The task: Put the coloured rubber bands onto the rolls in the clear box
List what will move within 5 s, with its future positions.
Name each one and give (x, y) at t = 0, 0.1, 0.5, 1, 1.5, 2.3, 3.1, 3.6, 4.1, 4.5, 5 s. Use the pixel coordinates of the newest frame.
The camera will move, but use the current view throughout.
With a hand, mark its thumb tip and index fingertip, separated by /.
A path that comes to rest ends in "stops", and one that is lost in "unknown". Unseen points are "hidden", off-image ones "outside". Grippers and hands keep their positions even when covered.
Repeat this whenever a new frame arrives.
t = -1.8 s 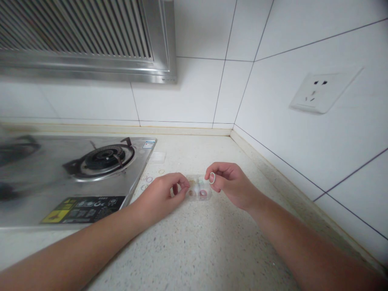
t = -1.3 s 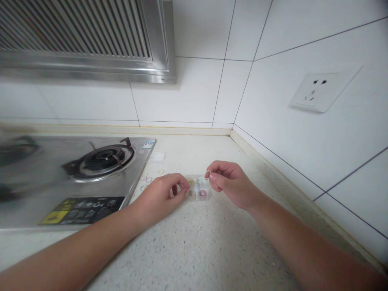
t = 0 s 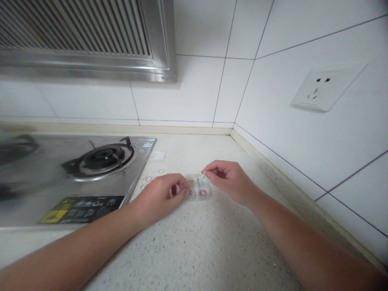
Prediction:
pale green rubber band: (204, 174) (203, 175) (201, 181) hidden hidden hidden hidden hidden hidden hidden hidden
pale green rubber band: hidden hidden hidden hidden (160, 179) hidden hidden (160, 181) (183, 188) (189, 184) (191, 182)
left hand: (185, 191)/(187, 193) (185, 192)/(187, 193) (185, 192)/(188, 192) (181, 183)/(183, 184) (153, 157)/(153, 156) (160, 181)/(162, 184) (160, 180)/(160, 182) (159, 180)/(159, 179) (180, 193)/(181, 194) (189, 182)/(187, 189) (189, 181)/(188, 187)
right hand: (205, 174)/(202, 176) (206, 175)/(203, 175) (205, 180)/(203, 182) (209, 173)/(206, 176) (211, 171)/(209, 174) (211, 173)/(209, 178) (210, 174)/(208, 178) (210, 173)/(207, 176) (203, 181)/(199, 180) (196, 186)/(192, 188) (195, 183)/(195, 187)

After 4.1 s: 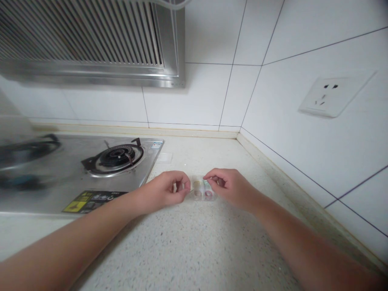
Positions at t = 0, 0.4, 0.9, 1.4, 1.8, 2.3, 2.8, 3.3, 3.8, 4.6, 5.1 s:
pale green rubber band: (190, 188) (195, 184) (198, 183) (200, 183) (197, 184) (199, 182) (203, 180) (215, 181) (211, 179) (214, 177) (208, 179)
left hand: (187, 193)/(188, 193) (195, 182)/(193, 189) (195, 181)/(194, 187) (199, 184)/(195, 187) (200, 184)/(197, 188) (199, 181)/(194, 186) (203, 192)/(197, 192) (202, 196)/(196, 199) (202, 198)/(196, 201) (200, 200)/(196, 203) (199, 201)/(195, 203)
right hand: (209, 182)/(205, 182) (202, 187)/(198, 188) (202, 183)/(201, 187) (203, 184)/(203, 189) (207, 177)/(204, 183) (203, 187)/(203, 186) (206, 181)/(207, 183) (210, 180)/(209, 183) (210, 178)/(211, 181) (212, 179)/(213, 177) (211, 179)/(211, 180)

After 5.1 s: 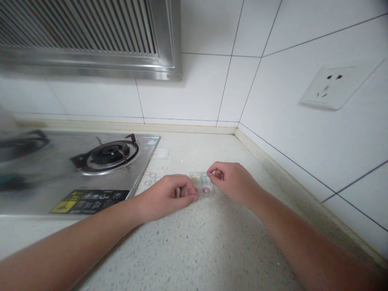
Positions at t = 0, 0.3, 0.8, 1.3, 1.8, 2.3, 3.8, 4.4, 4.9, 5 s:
pale blue-green rubber band: hidden hidden hidden hidden hidden hidden (195, 180) (196, 179) (207, 170) (208, 168)
left hand: (197, 198)/(193, 200) (197, 199)/(194, 200) (195, 197)/(193, 200) (173, 169)/(172, 170) (150, 171)/(151, 172) (149, 179)/(150, 181) (195, 180)/(191, 183) (194, 180)/(191, 183) (193, 193)/(194, 194) (192, 194)/(194, 195)
right hand: (209, 175)/(209, 176) (209, 178)/(209, 180) (211, 174)/(208, 177) (215, 168)/(212, 171) (216, 169)/(214, 172) (216, 170)/(213, 173) (200, 181)/(197, 182) (200, 182)/(201, 184) (207, 168)/(207, 173) (207, 167)/(208, 172)

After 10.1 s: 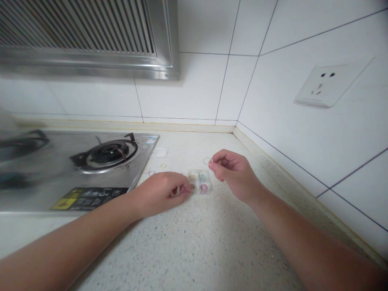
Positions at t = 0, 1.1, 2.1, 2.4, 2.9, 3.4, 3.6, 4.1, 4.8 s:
pale blue-green rubber band: (207, 161) (203, 176) hidden hidden hidden hidden hidden hidden hidden
pale pink rubber band: hidden hidden hidden hidden hidden (157, 171) (170, 173) (192, 173) (194, 173)
left hand: (186, 195)/(188, 196) (186, 193)/(187, 195) (155, 158)/(153, 160) (151, 168)/(150, 168) (151, 171)/(150, 172) (157, 172)/(156, 172) (170, 175)/(170, 176) (192, 174)/(190, 177) (193, 170)/(190, 173)
right hand: (208, 164)/(211, 165) (206, 174)/(207, 177) (212, 168)/(211, 172) (212, 169)/(210, 173) (211, 169)/(210, 173) (211, 169)/(210, 173) (211, 169)/(210, 173) (204, 173)/(202, 176) (197, 176)/(197, 177)

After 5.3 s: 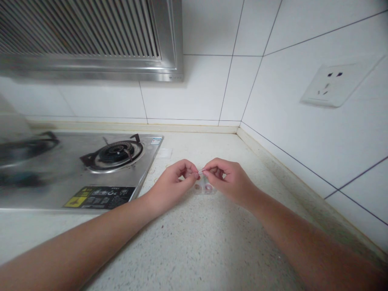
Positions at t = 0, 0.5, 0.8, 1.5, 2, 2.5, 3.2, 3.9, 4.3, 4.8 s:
pale pink rubber band: (201, 171) (208, 168) (212, 165) (207, 164) (207, 162) (208, 162) (209, 164) (210, 169) (207, 162) (212, 161)
left hand: (199, 174)/(198, 176) (200, 180)/(200, 182) (201, 184)/(201, 186) (201, 185)/(202, 188) (200, 187)/(202, 189) (200, 188)/(202, 190) stops
right hand: (205, 173)/(204, 174) (209, 168)/(205, 168) (210, 164)/(207, 165) (209, 165)/(207, 166) (208, 166)/(209, 167) (208, 166)/(209, 168) (209, 164)/(207, 166) (208, 169)/(208, 167) (209, 165)/(208, 167) (214, 159)/(211, 163)

